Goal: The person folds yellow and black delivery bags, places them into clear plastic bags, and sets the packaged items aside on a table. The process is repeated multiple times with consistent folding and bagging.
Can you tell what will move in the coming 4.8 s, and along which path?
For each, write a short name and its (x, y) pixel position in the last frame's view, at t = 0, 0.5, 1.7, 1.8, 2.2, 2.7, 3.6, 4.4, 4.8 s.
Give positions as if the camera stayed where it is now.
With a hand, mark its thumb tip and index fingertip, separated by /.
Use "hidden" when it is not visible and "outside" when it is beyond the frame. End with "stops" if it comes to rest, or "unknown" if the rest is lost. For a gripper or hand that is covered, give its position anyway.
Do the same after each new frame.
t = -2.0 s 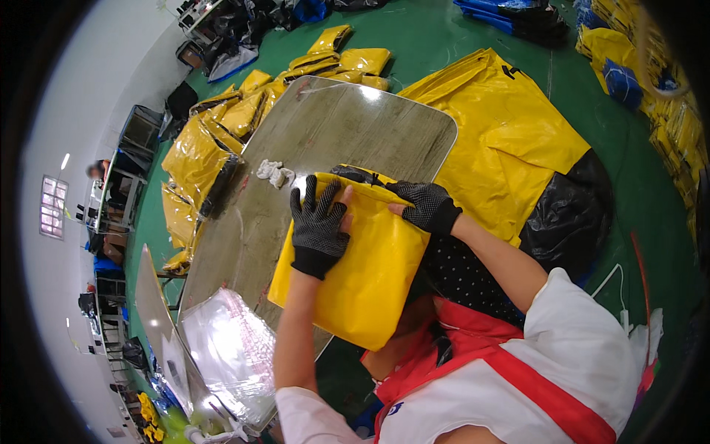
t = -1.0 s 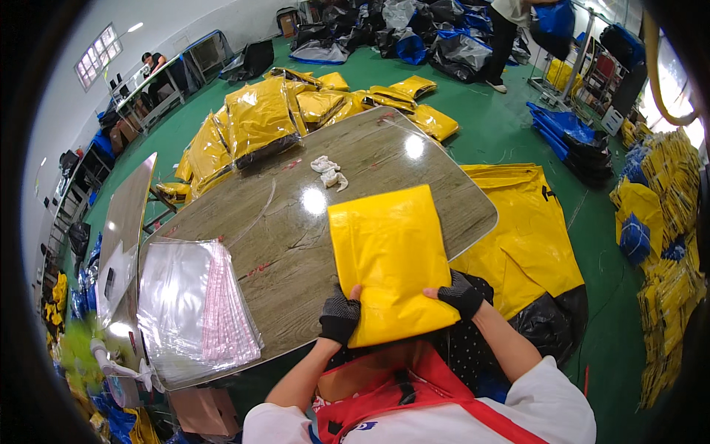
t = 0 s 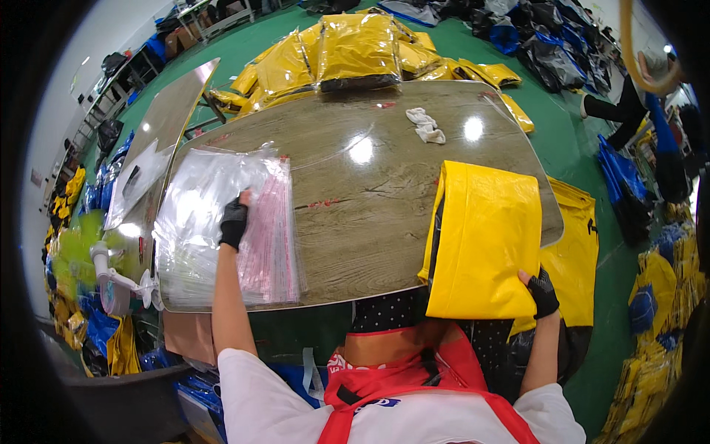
yellow and black delivery bag: (484, 242) (467, 287) (418, 325) (417, 320) (416, 312) (411, 309) (421, 326) (422, 327) (404, 323)
clear plastic bag: (222, 222) (356, 223) (394, 216) (396, 203) (427, 206) (426, 202) (429, 218) (444, 231) (396, 261)
left hand: (246, 194)/(250, 189) (389, 251)/(393, 228) (389, 280)/(389, 244) (379, 284)/(370, 247) (358, 271)/(362, 254) (359, 299)/(365, 280) (379, 287)/(376, 274) (388, 270)/(388, 266) (356, 323)/(359, 307)
right hand: (524, 272)/(516, 260) (518, 309)/(514, 290) (428, 222)/(434, 226) (448, 220)/(446, 228) (464, 252)/(462, 244) (475, 288)/(467, 280) (490, 254)/(500, 243) (488, 281)/(475, 273) (455, 348)/(451, 317)

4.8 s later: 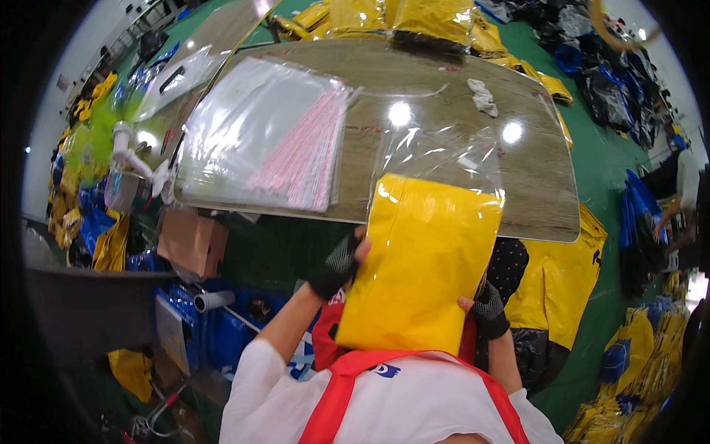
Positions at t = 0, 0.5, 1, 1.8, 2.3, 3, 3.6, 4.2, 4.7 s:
yellow and black delivery bag: (419, 264) (433, 274) (415, 267) (424, 254) (510, 216) (562, 146) (560, 222) (560, 242) (431, 246)
clear plastic bag: (435, 194) (450, 221) (423, 229) (429, 235) (514, 206) (564, 132) (565, 212) (563, 237) (434, 240)
left hand: (378, 247)/(382, 235) (392, 278)/(400, 256) (373, 232)/(378, 220) (368, 323)/(373, 283) (478, 239)/(521, 184) (487, 299)/(496, 269) (505, 210)/(507, 128) (474, 93)/(459, 85) (428, 114)/(426, 125)
right hand: (460, 305)/(461, 275) (496, 261)/(484, 234) (451, 296)/(446, 272) (451, 341)/(480, 289) (515, 265)/(542, 247) (580, 230)/(583, 219) (615, 241)/(602, 206) (615, 229)/(614, 214) (517, 149)/(518, 147)

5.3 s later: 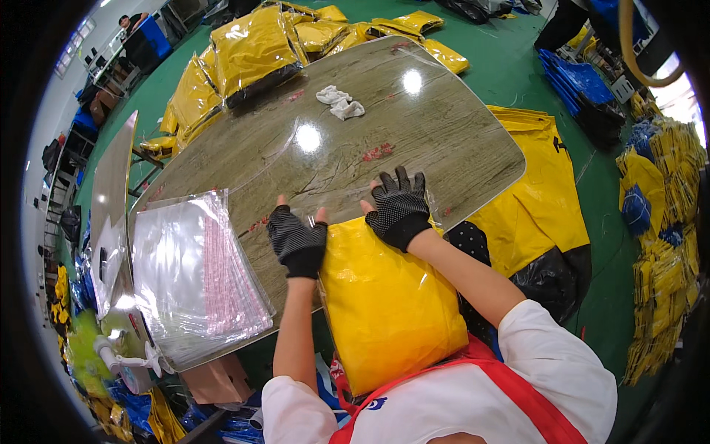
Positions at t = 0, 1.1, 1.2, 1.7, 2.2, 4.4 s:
yellow and black delivery bag: (390, 300) (389, 294) (389, 294) (368, 283) (344, 266) (265, 49)
clear plastic bag: (388, 292) (387, 285) (387, 285) (365, 276) (342, 260) (265, 49)
left hand: (322, 210)/(283, 198) (295, 209)/(302, 204) (292, 208)/(303, 207) (257, 216)/(270, 215) (189, 294)/(202, 294) (381, 236)/(367, 202)
right hand: (368, 204)/(376, 183) (299, 200)/(300, 195) (299, 191)/(304, 188) (403, 166)/(398, 175) (464, 171)/(439, 163) (523, 180)/(520, 182)

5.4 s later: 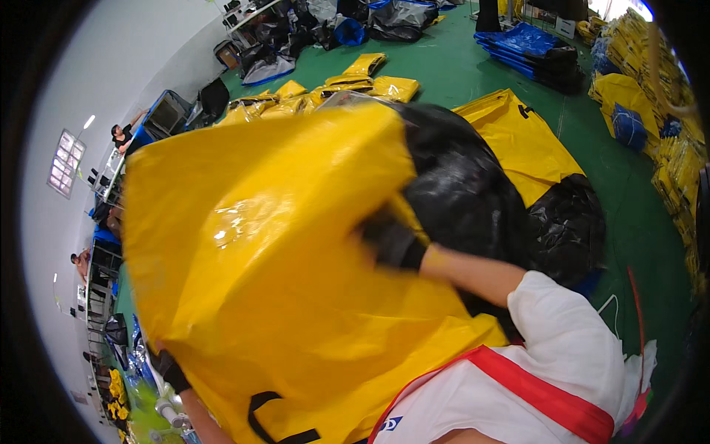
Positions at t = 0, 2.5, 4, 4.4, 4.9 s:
yellow and black delivery bag: (322, 255) (364, 268) (402, 194) (385, 244) (360, 279)
left hand: (166, 339)/(162, 331) (217, 369)/(221, 365) (451, 265)/(455, 247) (425, 254)/(409, 223) (308, 384)/(274, 365)
right hand: (374, 257)/(368, 239) (407, 137)/(407, 108) (437, 120)/(427, 113) (470, 103)/(468, 101) (447, 180)/(433, 155)

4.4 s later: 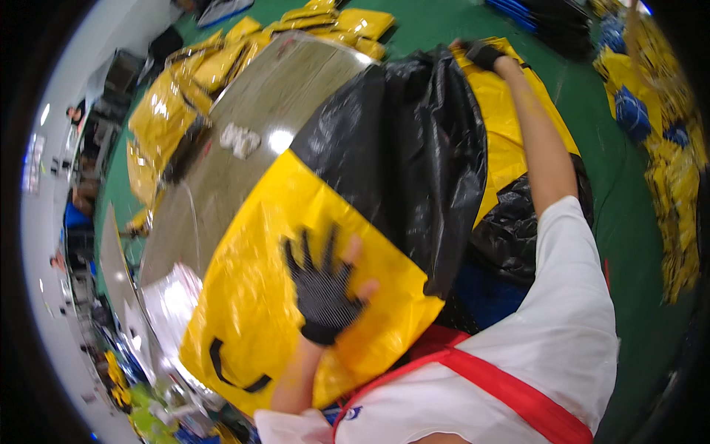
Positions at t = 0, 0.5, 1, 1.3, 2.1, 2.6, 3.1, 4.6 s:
yellow and black delivery bag: (333, 233) (309, 308) (318, 306) (326, 302) (285, 309) (299, 287) (307, 267) (252, 293)
left hand: (373, 279)/(353, 236) (267, 386)/(232, 372) (322, 352)/(292, 326) (331, 291)/(308, 248) (248, 420)/(244, 409) (241, 384)/(236, 384) (315, 277)/(281, 253) (384, 336)/(385, 307)
right hand: (457, 51)/(454, 47) (412, 172)/(394, 131) (448, 259)/(438, 243) (434, 283)/(431, 276) (327, 202)/(329, 180) (339, 171)/(351, 147) (360, 176)/(333, 121) (325, 261)/(298, 252)

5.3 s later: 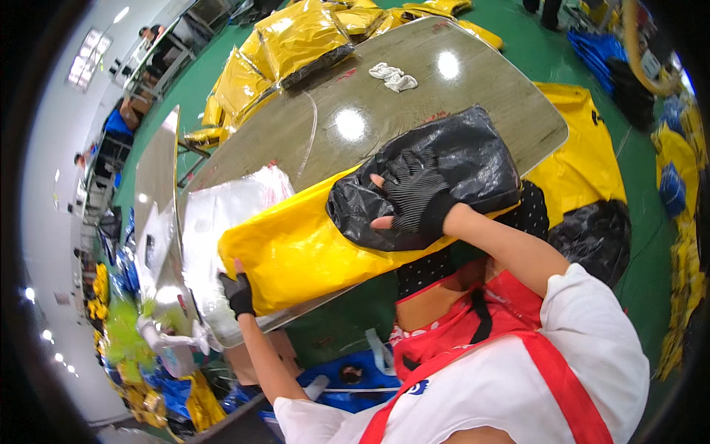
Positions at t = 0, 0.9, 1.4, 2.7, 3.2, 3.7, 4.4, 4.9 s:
yellow and black delivery bag: (361, 216) (438, 179) (457, 173) (492, 156) (493, 148) (495, 193) (468, 241) (453, 268)
clear plastic bag: hidden (256, 238) (256, 238) (256, 238) (246, 242) (360, 204) (361, 190) (377, 165)
left hand: (237, 263)/(222, 271) (465, 138)/(456, 126) (492, 144)/(486, 126) (409, 76)/(407, 78) (262, 229)/(256, 217) (395, 216)/(383, 190) (383, 196)/(389, 180) (409, 243)/(401, 204)
right hand: (378, 222)/(374, 178) (392, 269)/(378, 253) (502, 170)/(499, 141) (537, 175)/(528, 166) (541, 161)/(528, 159) (557, 199)/(541, 186) (516, 253)/(506, 241) (424, 173)/(425, 172)

